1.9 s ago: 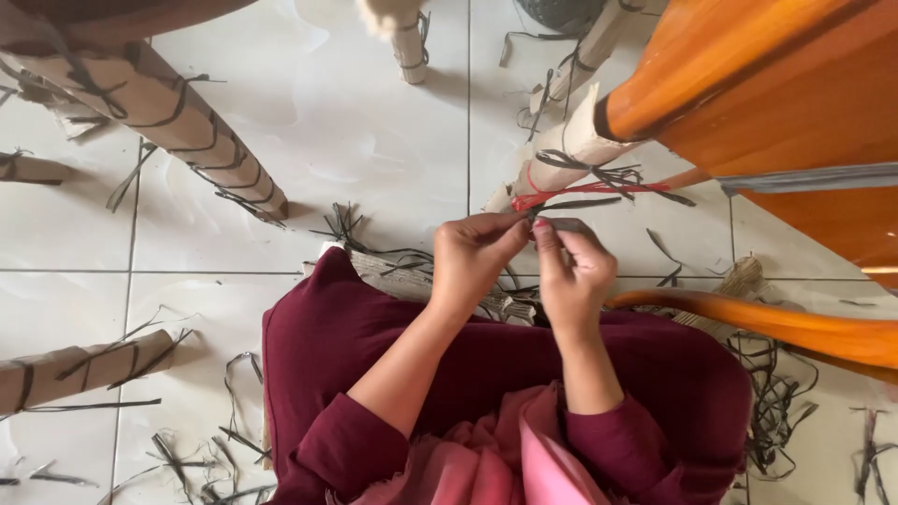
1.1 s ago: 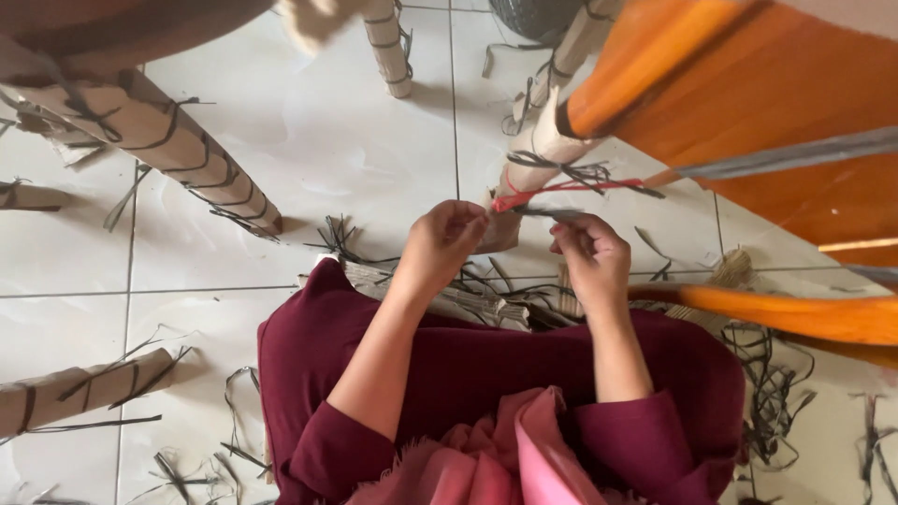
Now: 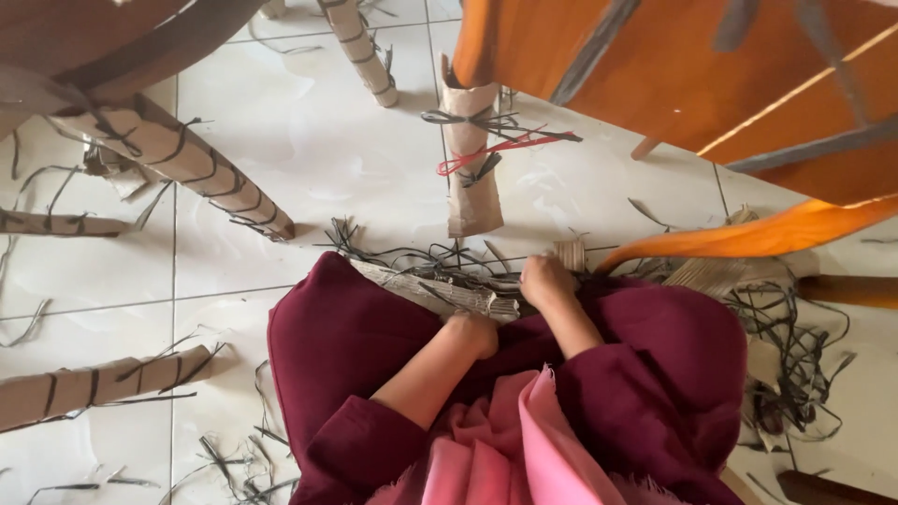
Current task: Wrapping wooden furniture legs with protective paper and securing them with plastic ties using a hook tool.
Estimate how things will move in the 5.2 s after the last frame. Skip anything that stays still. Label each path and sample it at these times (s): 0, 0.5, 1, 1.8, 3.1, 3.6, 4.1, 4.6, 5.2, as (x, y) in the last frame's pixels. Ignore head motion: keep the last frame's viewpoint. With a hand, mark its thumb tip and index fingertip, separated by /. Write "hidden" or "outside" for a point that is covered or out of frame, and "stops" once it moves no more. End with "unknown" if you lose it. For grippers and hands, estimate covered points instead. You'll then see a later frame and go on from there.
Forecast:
black plastic tie: (516, 269) (534, 255) (514, 246) (585, 178) (422, 211) (427, 182) (453, 224) (479, 215) (505, 207)
left hand: (495, 326)/(491, 330) (539, 309)/(523, 284) (467, 212)/(486, 214) (440, 193)/(449, 176) (424, 209)/(441, 209) (396, 190)/(412, 189) (447, 230)/(458, 246) (496, 234)/(498, 240) (488, 211)/(502, 193)
right hand: (527, 279)/(527, 281) (549, 248)/(544, 250) (546, 251)/(545, 248) (614, 204)/(606, 202) (460, 200)/(489, 181) (462, 174)/(488, 160) (468, 172)/(491, 163) (478, 218)/(500, 193) (515, 198)/(499, 194)

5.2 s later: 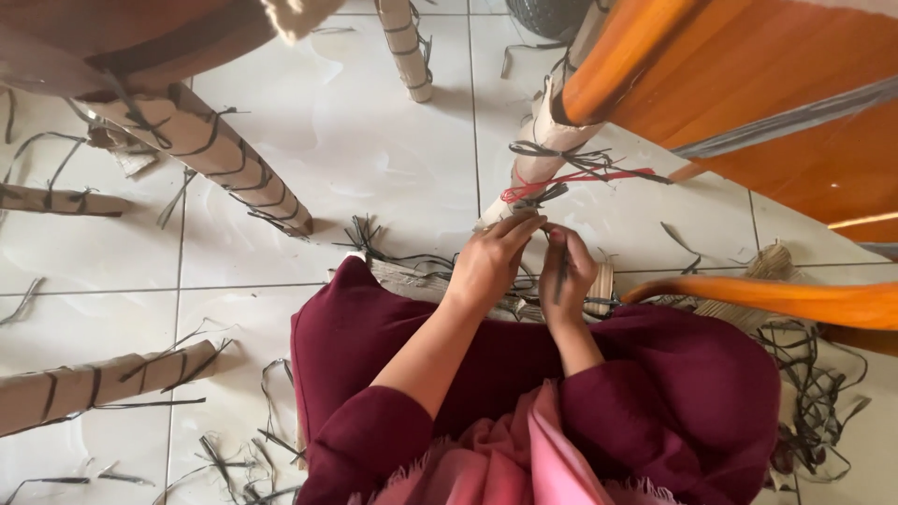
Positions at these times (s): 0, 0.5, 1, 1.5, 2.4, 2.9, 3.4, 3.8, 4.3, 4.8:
black plastic tie: (547, 233) (535, 234) (529, 228) (524, 227) (522, 223) (521, 233) (513, 224) (517, 220) (525, 215) (529, 228)
left hand: (529, 235)/(546, 219) (528, 227)/(543, 220) (532, 229)/(542, 220) (516, 227)/(525, 221) (512, 235)/(519, 233) (508, 230)/(514, 239) (473, 209)/(488, 221) (481, 210)/(490, 221) (521, 222)/(522, 229) (526, 226)/(524, 223)
right hand: (558, 223)/(540, 217) (536, 248)/(529, 250) (526, 232)/(534, 197) (526, 233)/(525, 228) (540, 222)/(525, 233) (546, 238)/(528, 244) (554, 243)/(542, 249) (551, 215)/(540, 221) (547, 236)/(549, 227) (538, 259)/(536, 258)

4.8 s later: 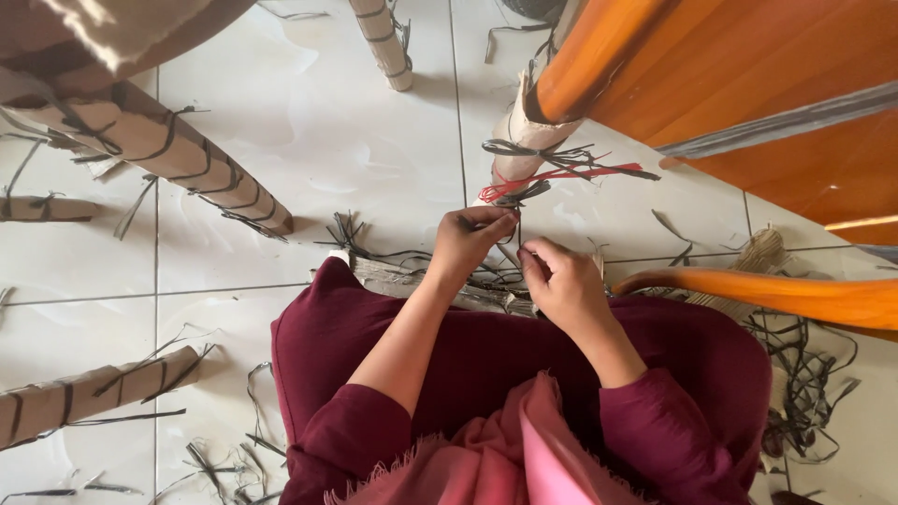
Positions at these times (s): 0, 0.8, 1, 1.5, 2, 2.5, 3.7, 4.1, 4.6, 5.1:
black plastic tie: (516, 219) (512, 232) (512, 234) (510, 227) (515, 223) (517, 221) (514, 210) (514, 207) (507, 202) (529, 211)
left hand: (514, 217)/(512, 214) (514, 217)/(515, 210) (517, 221)/(515, 211) (520, 218)/(513, 208) (515, 216)/(514, 209) (515, 207)/(512, 207) (515, 222)/(505, 214) (507, 221)/(511, 215) (484, 218)/(486, 215) (464, 219)/(473, 212)
right hand: (526, 252)/(524, 251) (511, 258)/(512, 261) (509, 249)/(514, 242) (515, 221)/(520, 218) (518, 216)/(520, 218) (517, 225)/(515, 224) (524, 211)/(519, 200) (524, 216)/(527, 199) (538, 201)/(550, 205) (523, 260)/(522, 252)

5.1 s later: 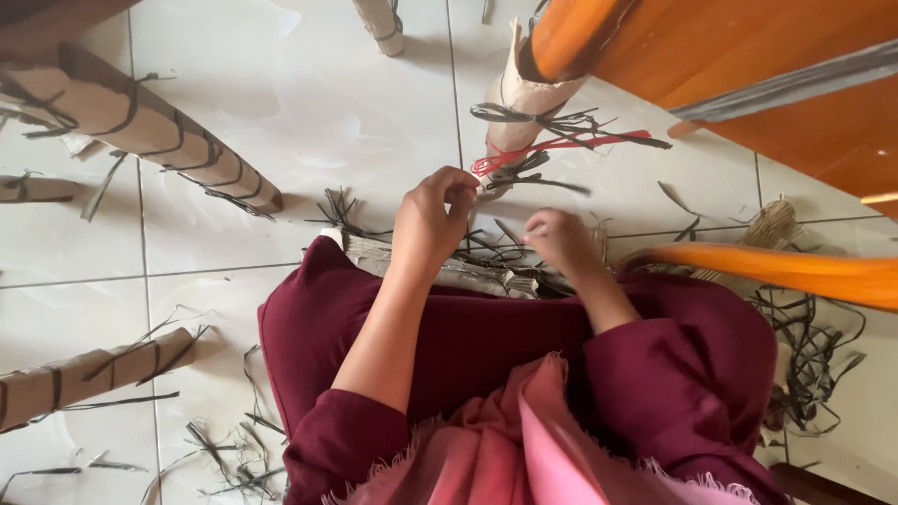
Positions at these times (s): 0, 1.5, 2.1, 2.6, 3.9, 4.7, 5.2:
black plastic tie: hidden (560, 222) (497, 189) (502, 204) (491, 194) (489, 196) (480, 204)
left hand: (465, 194)/(474, 187) (468, 203)/(468, 193) (472, 204)/(466, 200) (471, 218)/(471, 197) (486, 192)/(487, 179) (483, 192)/(488, 165) (473, 200)/(477, 207)
right hand: (527, 236)/(526, 228) (597, 232)/(598, 236) (535, 198)/(529, 198) (512, 202)/(505, 196) (501, 188)/(511, 184) (497, 196)/(490, 197) (494, 198)/(492, 185)

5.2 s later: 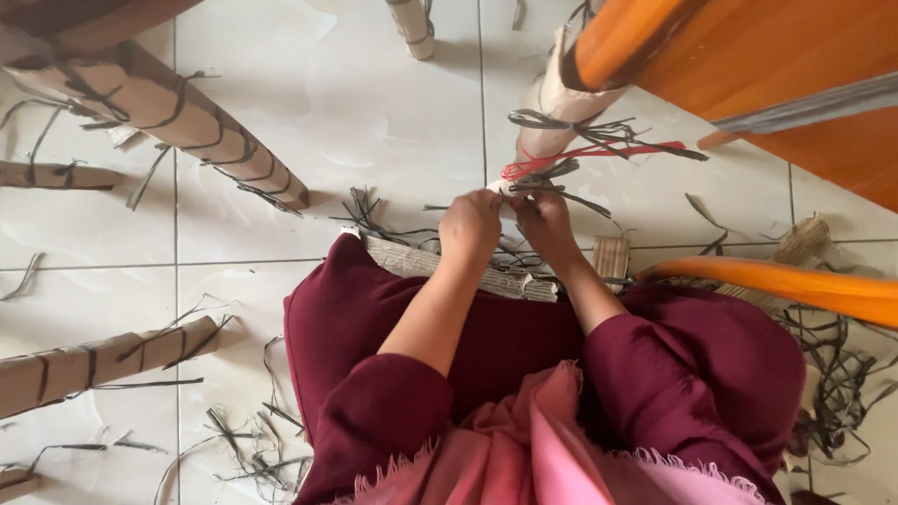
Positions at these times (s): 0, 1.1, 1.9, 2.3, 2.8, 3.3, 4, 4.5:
black plastic tie: (500, 206) (523, 217) (522, 218) (530, 238) (526, 211) (518, 214) stops
left hand: (493, 201)/(497, 209) (527, 227)/(533, 229) (520, 217)/(526, 209) (532, 222)/(540, 219) (520, 215)/(525, 212) (510, 215)/(513, 213) (512, 223)/(519, 221) (501, 211)/(505, 215)
right hand: (514, 201)/(513, 188) (527, 194)/(525, 194) (531, 233)/(524, 231) (534, 249)/(527, 249) (543, 210)/(528, 191) (518, 221)/(517, 218) (515, 211)/(518, 214) (532, 207)/(518, 222)

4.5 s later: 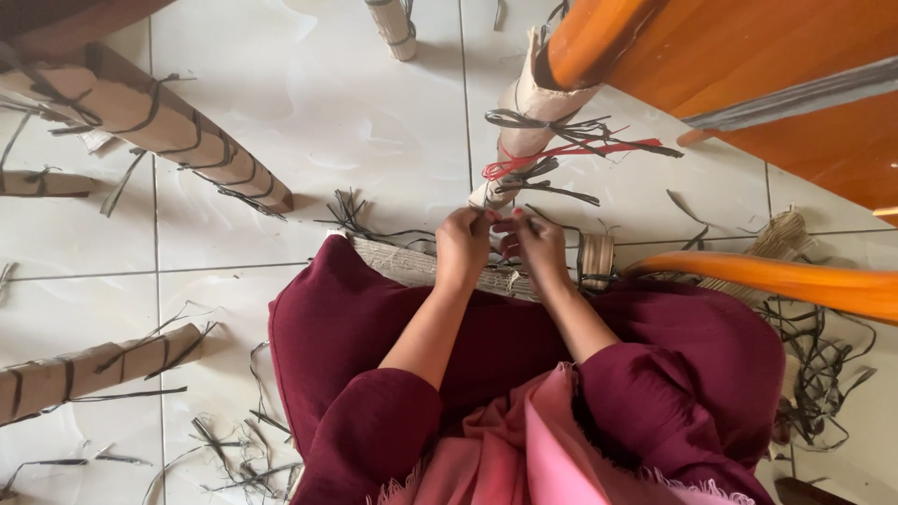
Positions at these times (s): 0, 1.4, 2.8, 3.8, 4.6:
right hand: (517, 208)/(504, 223) (526, 224)/(520, 229) (500, 212)/(506, 204) (497, 211)/(503, 204) (502, 212)/(502, 211)

